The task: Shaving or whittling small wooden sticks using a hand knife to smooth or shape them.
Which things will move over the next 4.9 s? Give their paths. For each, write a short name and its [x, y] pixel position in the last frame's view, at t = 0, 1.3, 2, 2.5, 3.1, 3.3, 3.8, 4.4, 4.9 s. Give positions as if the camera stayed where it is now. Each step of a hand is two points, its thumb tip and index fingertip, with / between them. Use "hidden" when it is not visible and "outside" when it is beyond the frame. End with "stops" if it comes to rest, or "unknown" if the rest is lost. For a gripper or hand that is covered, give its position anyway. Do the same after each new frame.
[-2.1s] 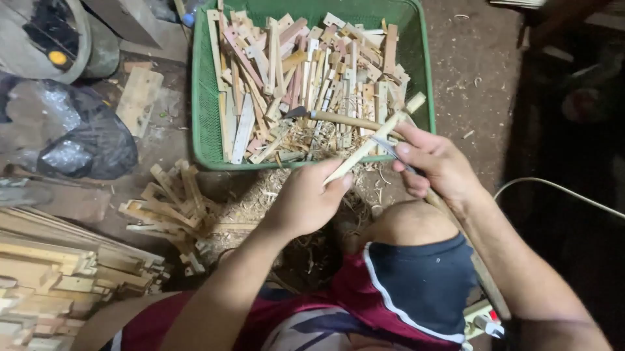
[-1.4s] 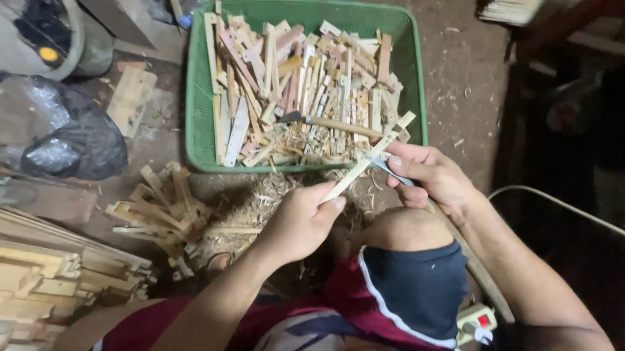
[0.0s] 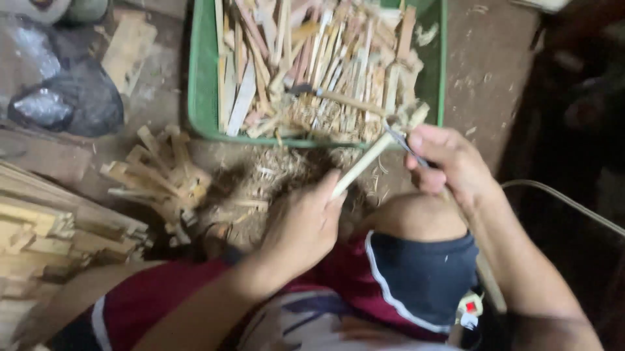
long-handled carving knife: [455, 205] [449, 211] [457, 224] [460, 219] [449, 214] [453, 215] [459, 213] stops
pale notched wooden stick: [369, 158] [341, 121] [394, 144] [375, 169] [364, 166] [357, 170] [362, 171] [361, 175] [368, 169]
left hand: [343, 199]/[344, 176] [356, 125]/[364, 104] [376, 172]/[385, 161] [338, 203]/[351, 192] [330, 198]/[352, 199] [321, 208]/[345, 220] [325, 208]/[348, 204] [326, 215]/[350, 206] [333, 207]/[351, 191]
right hand: [413, 139]/[401, 153] [412, 139]/[404, 155] [405, 156]/[387, 139] [419, 158]/[407, 158] [406, 156]/[388, 143] [414, 149]/[397, 142] [420, 151]/[401, 131] [418, 147]/[403, 139] [420, 140]/[408, 138]

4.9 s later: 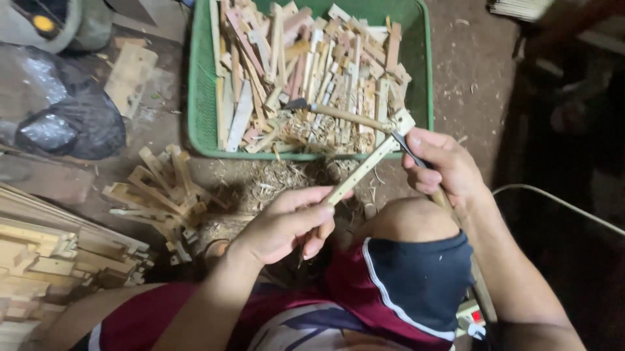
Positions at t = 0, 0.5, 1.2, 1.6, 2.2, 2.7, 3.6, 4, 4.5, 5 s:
long-handled carving knife: [451, 214] [450, 217] [443, 209] [432, 201] [393, 181] [344, 184] [208, 234] [252, 220] [289, 148] [290, 135]
pale notched wooden stick: [361, 171] [371, 147] [356, 155] [350, 157] [196, 177] [132, 215] [138, 214] stops
left hand: [330, 208]/[347, 194] [350, 189]/[352, 168] [325, 186]/[328, 180] [305, 184]/[328, 195] [230, 203]/[226, 197] [167, 234]/[158, 227] [180, 225]/[174, 220] [174, 209]/[206, 205] [264, 157]/[257, 144] [255, 140]/[252, 135]
right hand: [410, 143]/[399, 142] [398, 151]/[381, 134] [404, 143]/[390, 128] [404, 134]/[393, 124] [360, 132]/[341, 123] [313, 139]/[298, 133] [141, 224]/[145, 233] [189, 177]/[184, 175] [260, 75]/[266, 91] [275, 82]/[278, 87]

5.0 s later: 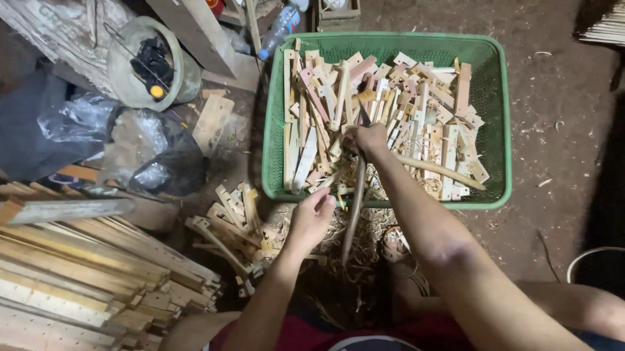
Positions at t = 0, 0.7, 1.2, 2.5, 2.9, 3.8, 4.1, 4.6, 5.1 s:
long-handled carving knife: [359, 183] [346, 246] [427, 288] outside outside outside outside outside [447, 323]
notched wooden stick with drilled holes: [342, 98] [287, 120] [314, 147] [333, 224] [346, 238] [343, 231] [337, 231] [264, 182] [325, 204]
left hand: [333, 199]/[327, 190] [261, 150]/[277, 145] [299, 212]/[306, 202] [355, 298]/[323, 308] [341, 282]/[349, 279] [346, 310]/[346, 281] [345, 316]/[342, 311] [137, 269]/[172, 254] [270, 281]/[276, 255]
right hand: [347, 133]/[349, 138] [308, 205]/[310, 203] [371, 184]/[357, 200] [417, 271]/[384, 237] [381, 274]/[361, 230] [356, 292]/[335, 256] [350, 286]/[323, 250] [372, 270]/[344, 217] [404, 216]/[388, 212]

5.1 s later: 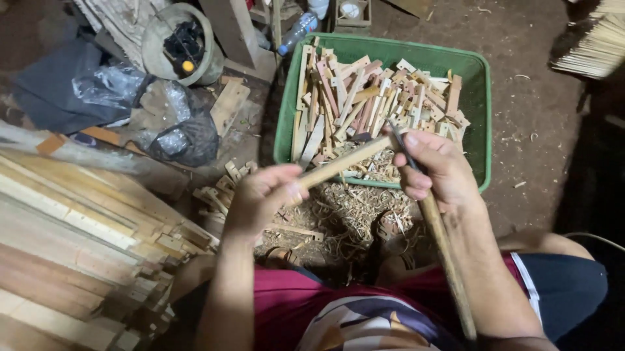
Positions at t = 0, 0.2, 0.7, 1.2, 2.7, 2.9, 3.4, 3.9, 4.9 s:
long-handled carving knife: [434, 222] [410, 238] [436, 246] [441, 250] [434, 252] [452, 239] [437, 253] [453, 243] [456, 236]
notched wooden stick with drilled holes: [332, 169] [321, 187] [304, 181] [293, 180] [339, 185] [365, 188] [380, 161] [342, 168] [395, 165]
left hand: [300, 183]/[302, 173] [354, 193]/[359, 184] [386, 181]/[356, 175] [384, 186]/[344, 188] [365, 176]/[368, 176] [355, 213]/[365, 216] [348, 196]/[356, 184] [298, 189]/[317, 176] [362, 204]/[377, 189]
right hand: [407, 139]/[394, 139] [372, 168]/[356, 163] [391, 178]/[379, 152] [390, 185]/[374, 161] [391, 179]/[381, 141] [423, 161]/[413, 173] [386, 188]/[371, 167] [422, 161]/[408, 157] [417, 156]/[400, 138]

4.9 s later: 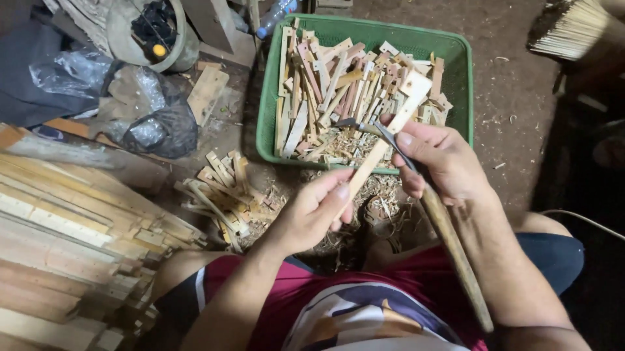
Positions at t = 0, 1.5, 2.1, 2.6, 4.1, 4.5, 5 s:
long-handled carving knife: [440, 218] [435, 223] [413, 240] [452, 199] [474, 217] [474, 216] [475, 212]
notched wooden stick with drilled holes: [379, 149] [366, 161] [349, 104] [369, 157] [410, 132] [405, 129] [378, 177]
left hand: [347, 190]/[361, 175] [325, 199]/[350, 191] [316, 157]/[335, 136] [323, 207]/[339, 186] [394, 171]/[390, 150] [390, 163]/[390, 145] [358, 216]/[355, 195]
right hand: [400, 139]/[383, 122] [390, 144]/[387, 166] [356, 185]/[337, 149] [413, 118]/[410, 141] [417, 156]/[405, 136] [412, 155]/[399, 134] [425, 155]/[409, 145]

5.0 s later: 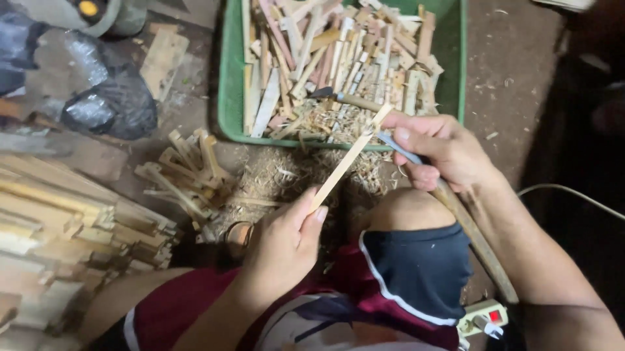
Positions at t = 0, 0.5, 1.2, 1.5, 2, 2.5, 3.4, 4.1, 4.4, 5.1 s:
long-handled carving knife: [457, 209] [462, 208] [464, 210] [447, 201] [456, 209] [458, 193] [461, 211] [457, 204] [466, 210] [465, 215]
notched wooden stick with drilled holes: [344, 166] [358, 157] [362, 164] [374, 106] [361, 161] [362, 142] [370, 143] [338, 131] [314, 102] [371, 169]
left hand: [320, 215]/[317, 188] [336, 203]/[333, 178] [336, 213]/[332, 187] [352, 154]/[347, 127] [338, 209]/[333, 184] [326, 184]/[337, 177] [332, 194]/[340, 162] [312, 150]/[317, 127] [317, 102]/[328, 83] [357, 173]/[377, 164]
right hand: [399, 139]/[380, 125] [406, 140]/[388, 125] [411, 139]/[406, 159] [388, 131]/[374, 110] [410, 131]/[394, 125] [429, 110]/[413, 97] [407, 139]/[387, 115] [420, 121]/[415, 134] [438, 123]/[418, 101] [413, 143]/[397, 130]

